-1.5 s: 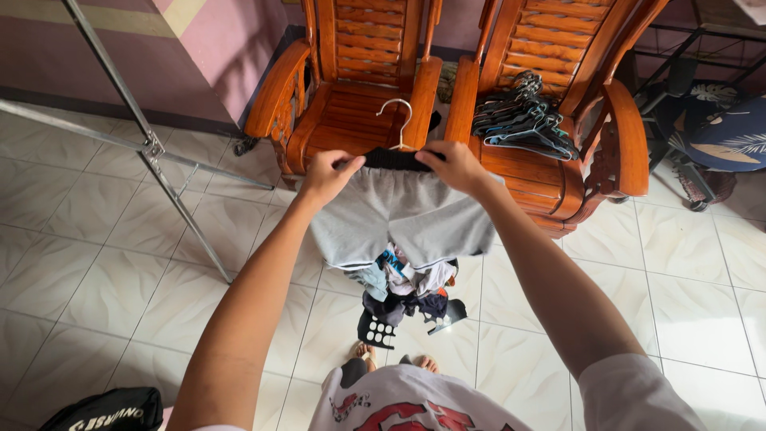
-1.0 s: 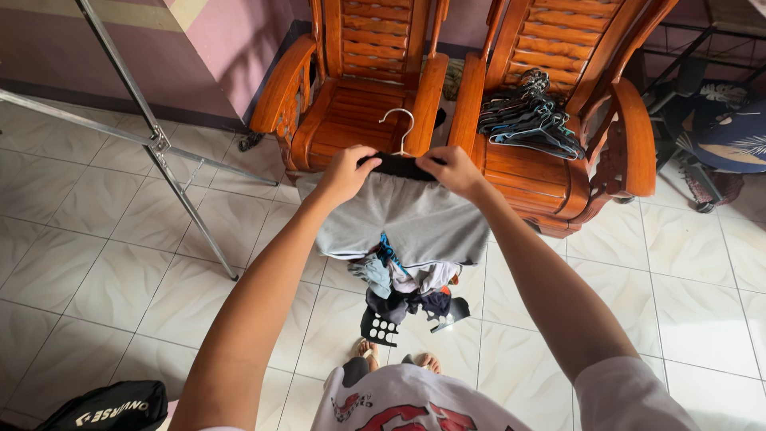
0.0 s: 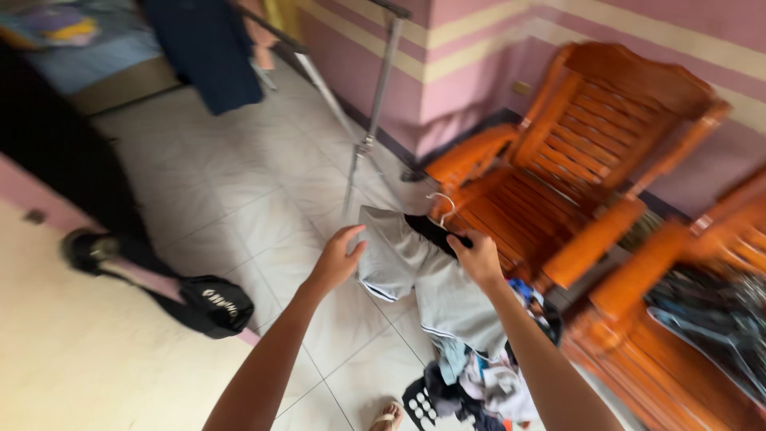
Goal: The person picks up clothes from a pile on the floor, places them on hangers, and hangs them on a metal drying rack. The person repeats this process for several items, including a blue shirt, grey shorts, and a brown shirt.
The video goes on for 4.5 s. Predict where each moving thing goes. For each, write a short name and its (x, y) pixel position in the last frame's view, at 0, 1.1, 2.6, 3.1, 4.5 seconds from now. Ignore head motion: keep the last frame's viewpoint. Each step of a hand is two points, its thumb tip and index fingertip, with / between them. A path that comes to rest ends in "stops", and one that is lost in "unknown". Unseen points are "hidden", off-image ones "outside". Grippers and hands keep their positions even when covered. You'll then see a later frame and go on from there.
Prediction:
grey shorts with black waistband: (429, 273) (247, 197) (192, 89) (191, 79) (197, 47)
white hanger: (443, 218) (195, 115) outside outside outside
left hand: (365, 241)/(364, 223) (164, 176)/(161, 166) (126, 54)/(125, 49) (125, 47)/(125, 43) (120, 38)/(122, 34)
right hand: (451, 238)/(455, 239) (254, 149)/(255, 155) (193, 42)/(192, 49) (185, 35)/(184, 41) (199, 2)/(197, 5)

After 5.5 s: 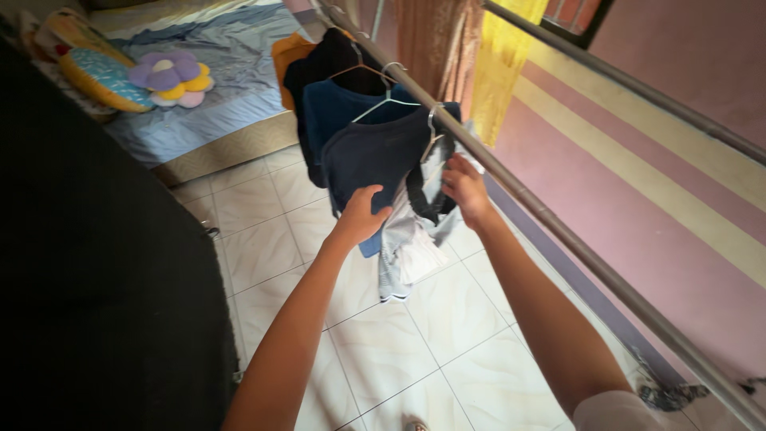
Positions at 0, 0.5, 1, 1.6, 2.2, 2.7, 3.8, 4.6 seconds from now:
grey shorts with black waistband: (419, 221) (391, 198) (407, 176) (407, 176) (407, 176) (407, 176) hidden hidden
white hanger: (432, 139) (416, 107) (416, 107) (416, 107) (416, 107) hidden hidden hidden
left hand: (389, 207)/(379, 187) (367, 171)/(366, 170) (391, 152)/(386, 139) (399, 116)/(401, 107) (449, 152)/(459, 141) (537, 272)/(558, 270) outside unknown
right hand: (447, 173)/(455, 153) (442, 168)/(438, 157) (433, 150)/(439, 141) (447, 111)/(474, 105) (485, 162)/(513, 158) (587, 393)/(629, 406) unknown

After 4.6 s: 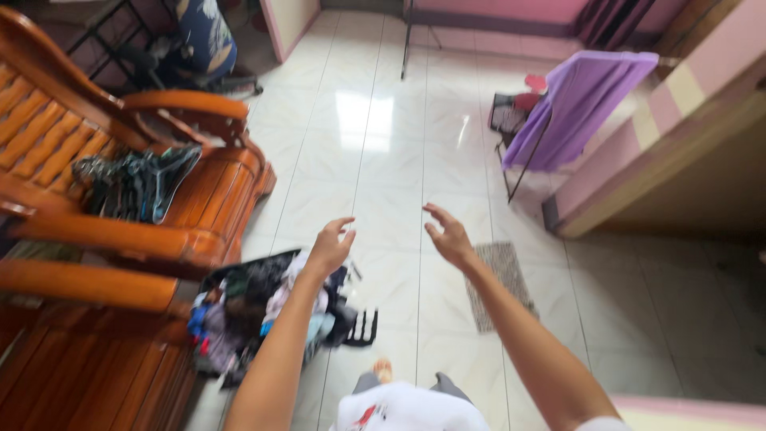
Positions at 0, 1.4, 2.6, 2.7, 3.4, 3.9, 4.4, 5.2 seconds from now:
pale blue wire hanger: (171, 182) (171, 182) (171, 182) (171, 182) (173, 172) (162, 158) (140, 98) (71, 70)
left hand: (356, 229)/(354, 215) (170, 91)/(163, 94) (116, 114)/(107, 116) (125, 125)/(117, 126) (162, 177)/(157, 176) (149, 163)/(145, 162) (117, 114)/(110, 113) (78, 79)/(73, 88)
right hand: (427, 226)/(425, 208) (211, 38)/(198, 34) (135, 84)/(125, 83) (145, 98)/(136, 97) (176, 160)/(169, 158) (167, 146)/(165, 146) (141, 82)/(137, 85) (50, 48)/(63, 51)

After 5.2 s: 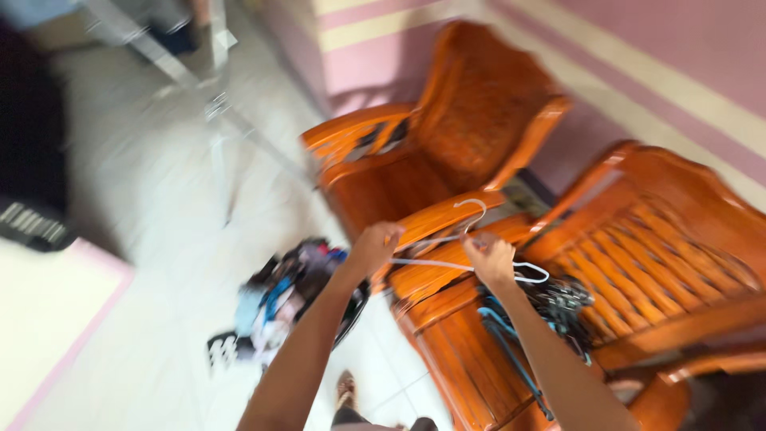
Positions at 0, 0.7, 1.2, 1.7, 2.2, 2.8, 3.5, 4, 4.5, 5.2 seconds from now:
pale blue wire hanger: (461, 251) (181, 295) (85, 281) (129, 199) (203, 220) (179, 236) (209, 240) (261, 270) (296, 307) (283, 295)
brown shirt: hidden hidden hidden hidden hidden (221, 236) (221, 236) (221, 236) (316, 283) (281, 275)
left hand: (399, 233)/(401, 229) (91, 318)/(99, 303) outside (44, 199)/(54, 191) (145, 160)/(155, 155) (176, 180)/(186, 177) (195, 189)/(204, 186) (244, 221)/(249, 224) (307, 296)/(318, 280) (298, 267)/(299, 266)
right hand: (464, 238)/(477, 253) (205, 266)/(214, 266) (103, 262)/(115, 261) (153, 193)/(162, 193) (210, 197)/(218, 200) (206, 231)/(216, 234) (230, 235)/(236, 242) (277, 262)/(279, 268) (305, 298)/(307, 301) (293, 288)/(296, 291)

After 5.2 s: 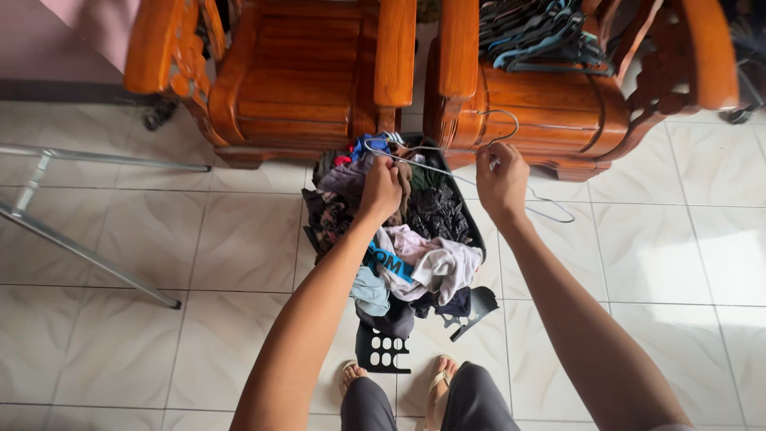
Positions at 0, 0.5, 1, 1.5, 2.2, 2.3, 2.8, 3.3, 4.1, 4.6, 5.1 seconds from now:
pale blue wire hanger: (473, 174) (504, 129) (462, 81) outside outside outside outside (562, 36) (527, 39) (570, 22) (567, 20)
brown shirt: (397, 189) (381, 192) (395, 137) (401, 108) (445, 88) (449, 95) (406, 75) (428, 210) (437, 229) (445, 208) (446, 186)
left hand: (395, 166)/(392, 165) (348, 144)/(346, 148) outside outside (510, 198)/(461, 209) (512, 193)/(464, 206) (414, 155)/(401, 171) (415, 70)/(389, 50) (388, 71)/(449, 40) (320, 94)/(393, 53) (319, 89)/(374, 25)
right hand: (483, 148)/(484, 151) (513, 95)/(512, 102) (483, 91)/(491, 84) (421, 67)/(438, 38) outside outside outside (527, 64)/(574, 37) (512, 117)/(540, 82) (545, 73)/(573, 34) (519, 96)/(580, 31)

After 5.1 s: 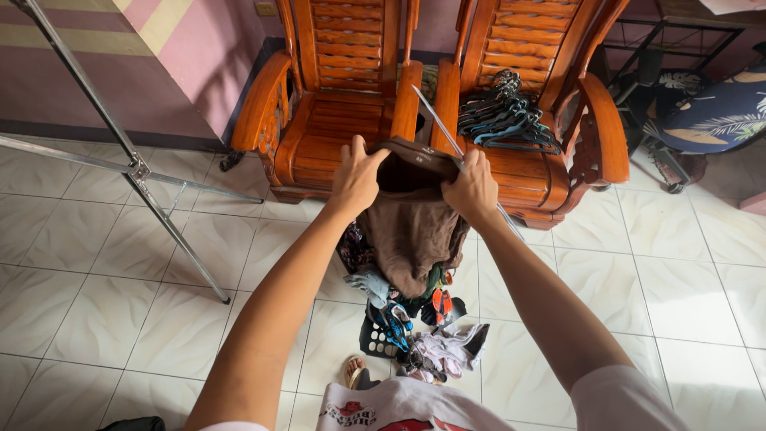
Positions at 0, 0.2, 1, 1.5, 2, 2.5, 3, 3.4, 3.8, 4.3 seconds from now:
pale blue wire hanger: (462, 156) (469, 154) (502, 198) (516, 168) (474, 203) (435, 189) (433, 197) (431, 199) (427, 161) (410, 174)
brown shirt: (410, 215) (403, 229) (407, 223) (386, 229) (390, 233) (385, 230) (382, 229) (387, 237) (374, 225) (376, 225)
left hand: (364, 176)/(387, 154) (355, 179)/(369, 176) (354, 176)/(364, 165) (375, 169)/(371, 169) (393, 182)/(392, 170) (401, 170)/(405, 154) (407, 171)/(402, 164) (406, 181)/(402, 170) (394, 152)/(387, 144) (382, 157)/(374, 147)
right hand: (446, 182)/(467, 160) (461, 189)/(483, 163) (467, 193)/(465, 171) (516, 147)/(508, 146) (431, 177)/(422, 176) (425, 173)/(415, 171) (421, 175)/(413, 172) (422, 175)/(421, 171) (411, 222)/(421, 200) (427, 236)/(426, 218)

